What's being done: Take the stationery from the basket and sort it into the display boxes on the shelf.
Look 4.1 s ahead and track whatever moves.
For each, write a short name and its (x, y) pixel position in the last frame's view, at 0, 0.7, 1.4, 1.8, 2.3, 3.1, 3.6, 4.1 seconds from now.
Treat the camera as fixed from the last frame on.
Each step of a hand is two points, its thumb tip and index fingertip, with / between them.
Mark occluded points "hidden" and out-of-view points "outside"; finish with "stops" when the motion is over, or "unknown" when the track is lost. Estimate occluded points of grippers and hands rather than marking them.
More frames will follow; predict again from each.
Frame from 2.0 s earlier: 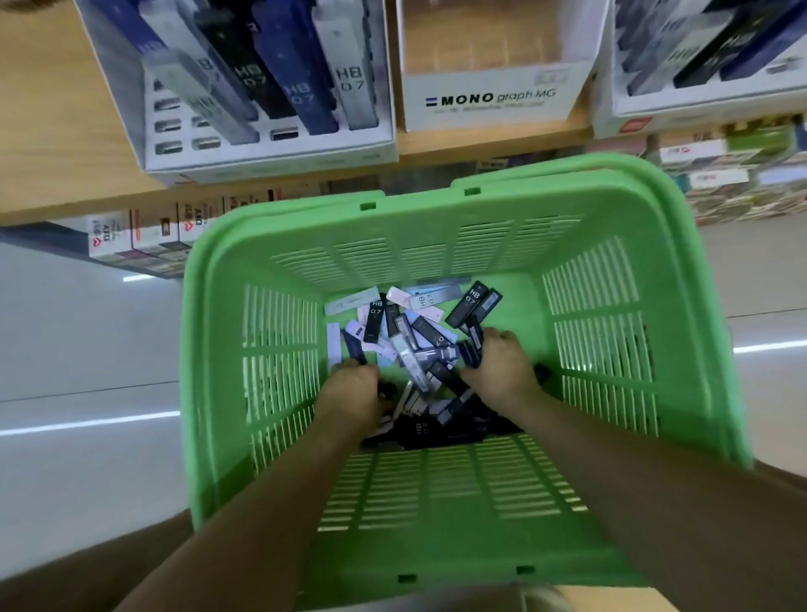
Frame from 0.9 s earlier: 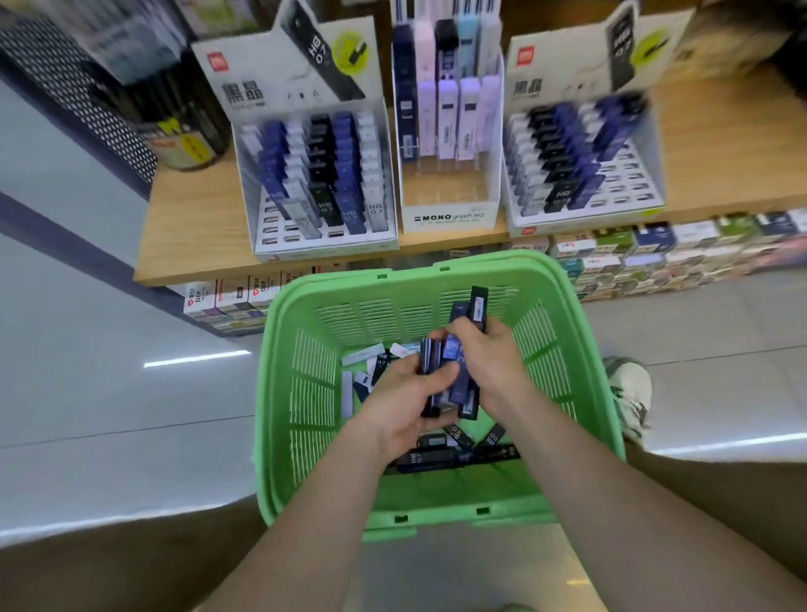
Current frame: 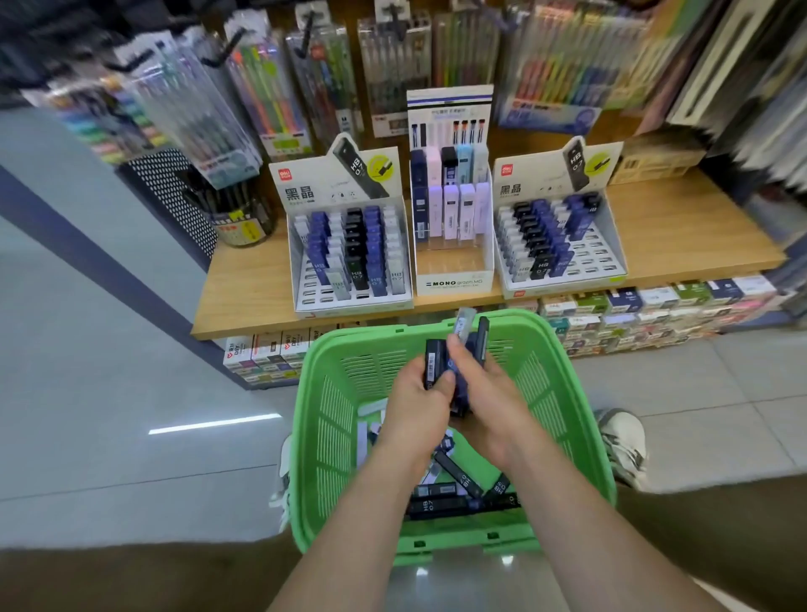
black, blue and white striped lead case: (434, 363) (423, 297) (432, 162) (431, 156) (415, 183) (425, 192) (428, 200) (428, 249)
black-capped lead case: hidden hidden (450, 215) (510, 172) (528, 140) (534, 101) (531, 112) (511, 121)
translucent grey HB lead case: (463, 326) (452, 276) (473, 182) (486, 124) (517, 115) (532, 78) (526, 89) (517, 95)
blue HB lead case: (468, 374) (465, 310) (475, 186) (504, 143) hidden hidden hidden (525, 134)
long black HB 0.7 lead case: (479, 347) (481, 308) (491, 181) (523, 150) (544, 142) (555, 113) (549, 119) (544, 130)
left hand: (452, 375)/(462, 357) (437, 311)/(449, 282) (414, 172)/(431, 172) (396, 172)/(403, 172) (400, 177)/(403, 177) (418, 180)/(424, 171) (417, 187)/(427, 183) (428, 240)/(430, 235)
right hand: (442, 339)/(431, 351) (433, 290)/(426, 310) (422, 171)/(420, 182) (459, 144)/(463, 157) (492, 125)/(491, 142) (506, 92)/(505, 110) (507, 110)/(510, 116) (490, 118)/(485, 131)

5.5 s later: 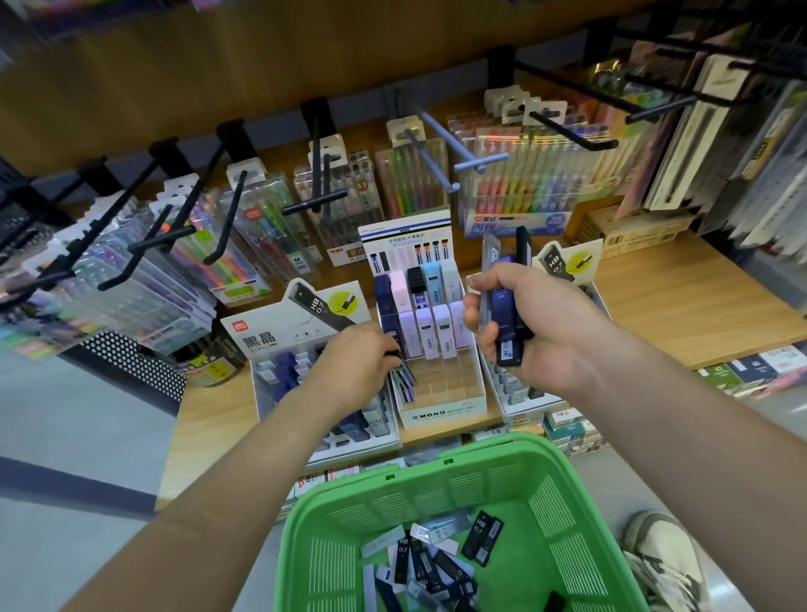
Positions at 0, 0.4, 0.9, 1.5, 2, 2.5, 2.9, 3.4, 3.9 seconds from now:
black-capped lead case: (402, 376) (404, 383) (407, 392) (400, 373) stops
translucent grey HB lead case: (488, 271) (482, 283) (471, 290) (448, 309) (404, 303) (272, 370) (255, 424) (262, 395) (267, 393)
blue HB lead case: (504, 322) (500, 324) (496, 315) (477, 312) (474, 306) (391, 373) (413, 368) (404, 371) (397, 378)
long black HB 0.7 lead case: (522, 284) (515, 285) (513, 288) (489, 300) (485, 286) (396, 353) (422, 349) (408, 341) (402, 337)
left hand: (399, 350)/(402, 349) (404, 359)/(402, 354) (390, 375)/(397, 366) (424, 290)/(442, 252) (372, 342)/(376, 334) (293, 385)/(291, 340) (242, 410)/(245, 401) (251, 385)/(257, 377) (254, 381)/(262, 374)
right hand: (465, 285)/(462, 287) (462, 294)/(464, 295) (444, 284)/(454, 284) (420, 292)/(414, 301) (422, 268)/(426, 283) (338, 355)/(341, 362) (368, 346)/(366, 345) (363, 324)/(358, 344) (360, 364)/(349, 355)

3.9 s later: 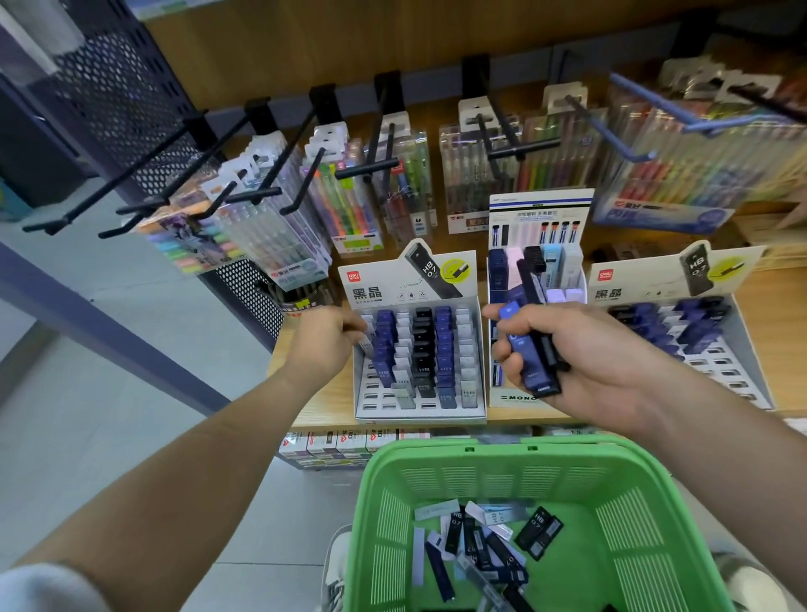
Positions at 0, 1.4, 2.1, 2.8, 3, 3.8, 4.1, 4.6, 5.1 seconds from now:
blue HB lead case: (526, 350) (380, 356) (513, 307) (694, 314) (705, 319) hidden hidden hidden hidden
short black HB lead case: hidden hidden (661, 356) outside outside outside outside outside (751, 321)
blue HB lead case: hidden (536, 310) (677, 338) outside outside outside outside outside outside
long black HB 0.7 lead case: (540, 309) (561, 329) (702, 343) outside outside outside outside outside outside
left hand: (356, 331)/(363, 326) (371, 340)/(378, 335) (501, 297)/(511, 288) (682, 307)/(683, 298) (696, 326)/(695, 316) (763, 325)/(778, 326) outside (784, 350)/(767, 341) (741, 305)/(738, 297)
right hand: (492, 328)/(476, 319) (519, 340)/(502, 331) (649, 368)/(656, 365) (804, 386)/outside outside outside outside outside outside

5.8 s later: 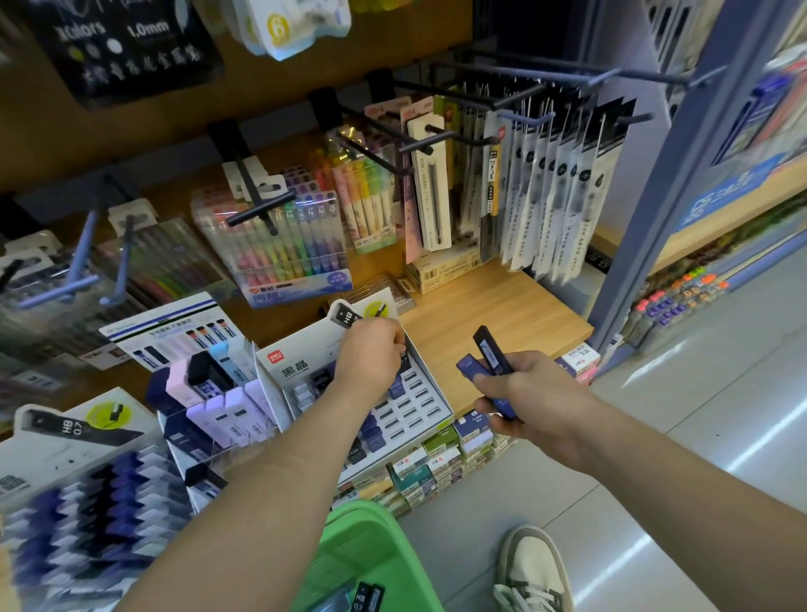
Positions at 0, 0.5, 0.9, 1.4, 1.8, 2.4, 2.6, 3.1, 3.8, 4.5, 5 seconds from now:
blue HB lead case: (483, 382) (478, 392) (424, 366) (397, 383) (390, 389) (399, 392) (401, 391) hidden hidden hidden hidden
long black HB 0.7 lead case: (496, 360) (476, 364) (470, 341) (432, 359) (492, 375) (481, 384) (477, 384) (351, 387) (67, 516) (61, 586) (100, 586)
left hand: (397, 338)/(400, 342) (454, 371)/(462, 348) (411, 372)/(414, 375) (377, 370)/(370, 359) (384, 375)/(382, 368) (401, 380)/(398, 376) (393, 378)/(400, 373) (352, 424)/(351, 457) outside (24, 585)/(47, 554) (79, 579)/(106, 545)
right hand: (472, 380)/(471, 376) (452, 370)/(444, 384) (429, 355)/(427, 361) (405, 366)/(405, 391) (476, 351)/(459, 357) (461, 361)/(446, 373) (458, 377)/(452, 373) (331, 395)/(346, 395) (100, 496)/(95, 515) (140, 563)/(112, 544) (163, 533)/(133, 534)

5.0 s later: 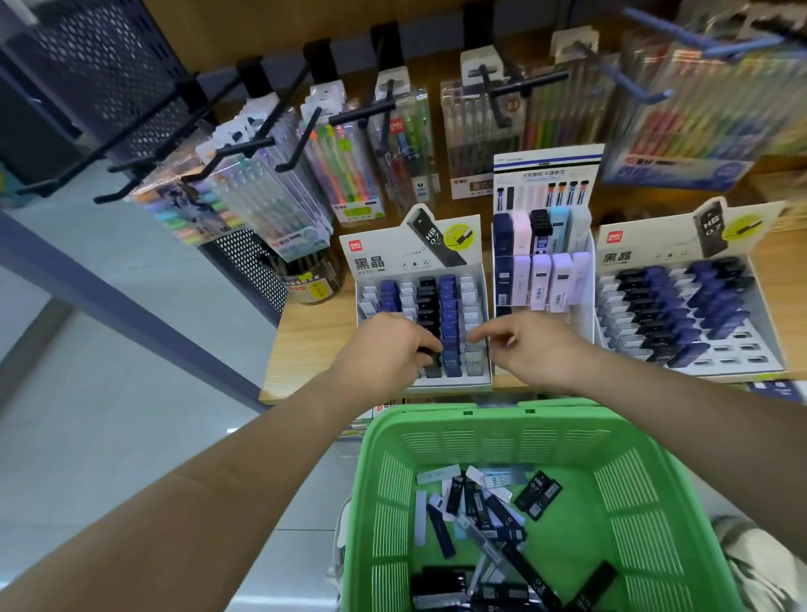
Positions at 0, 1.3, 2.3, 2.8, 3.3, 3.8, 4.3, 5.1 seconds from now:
long black HB 0.7 lead case: hidden hidden hidden (551, 595) (569, 609) (576, 561) (513, 497) (483, 370)
pale blue-white lead case: hidden hidden (475, 488) (482, 498) (487, 508) (522, 534) (469, 467) (409, 330)
bunch of navy, black and pink lead cases: hidden hidden (512, 513) (516, 503) (527, 504) (585, 462) (581, 424) (550, 358)
left hand: (431, 346)/(443, 333) (445, 543)/(469, 486) (489, 492)/(480, 498) (501, 505)/(499, 497) (505, 504)/(514, 502) (558, 542)/(552, 540) (487, 498)/(485, 481) (450, 342)/(439, 329)
right hand: (491, 343)/(461, 334) (521, 562)/(531, 494) (524, 542)/(524, 523) (500, 493)/(503, 507) (496, 495)/(502, 502) (560, 440)/(554, 455) (552, 422)/(549, 418) (513, 357)/(508, 352)

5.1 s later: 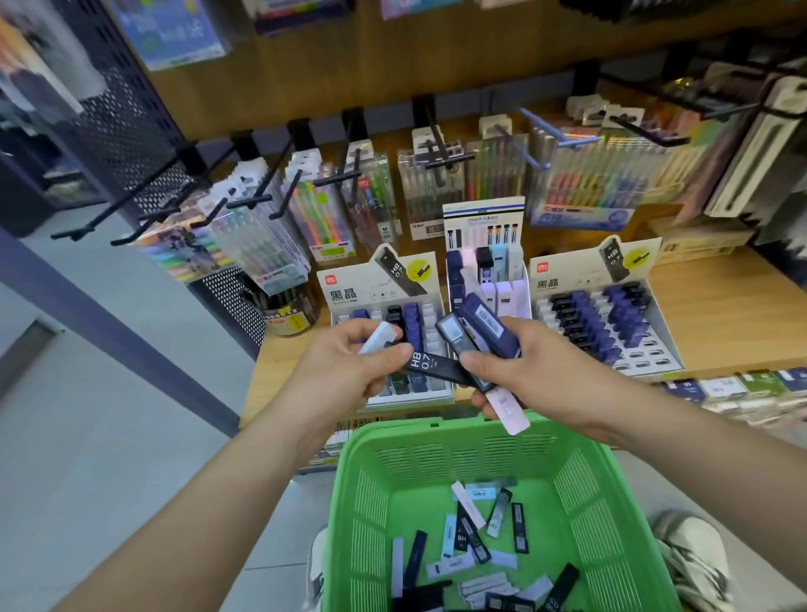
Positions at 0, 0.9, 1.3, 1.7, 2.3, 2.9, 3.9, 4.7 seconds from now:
long black HB 0.7 lead case: (435, 366) (394, 346) (384, 321) (332, 330) (338, 377) (343, 383) hidden hidden
pale blue-white lead case: (377, 339) (345, 310) (315, 314) (287, 317) hidden hidden (414, 328) (521, 300)
bunch of navy, black and pink lead cases: (484, 353) (441, 339) (428, 323) (436, 316) (431, 324) (434, 327) (471, 311) (565, 314)
left hand: (409, 347)/(401, 338) (365, 319)/(371, 319) (336, 293)/(354, 295) (320, 318)/(318, 320) (337, 370)/(340, 365) (333, 359)/(341, 344) (413, 335)/(399, 331) (519, 296)/(517, 257)
right hand: (457, 355)/(454, 352) (412, 338)/(409, 342) (402, 319)/(399, 321) (412, 312)/(413, 315) (403, 321)/(405, 325) (406, 326)/(410, 330) (444, 304)/(436, 315) (533, 310)/(526, 308)

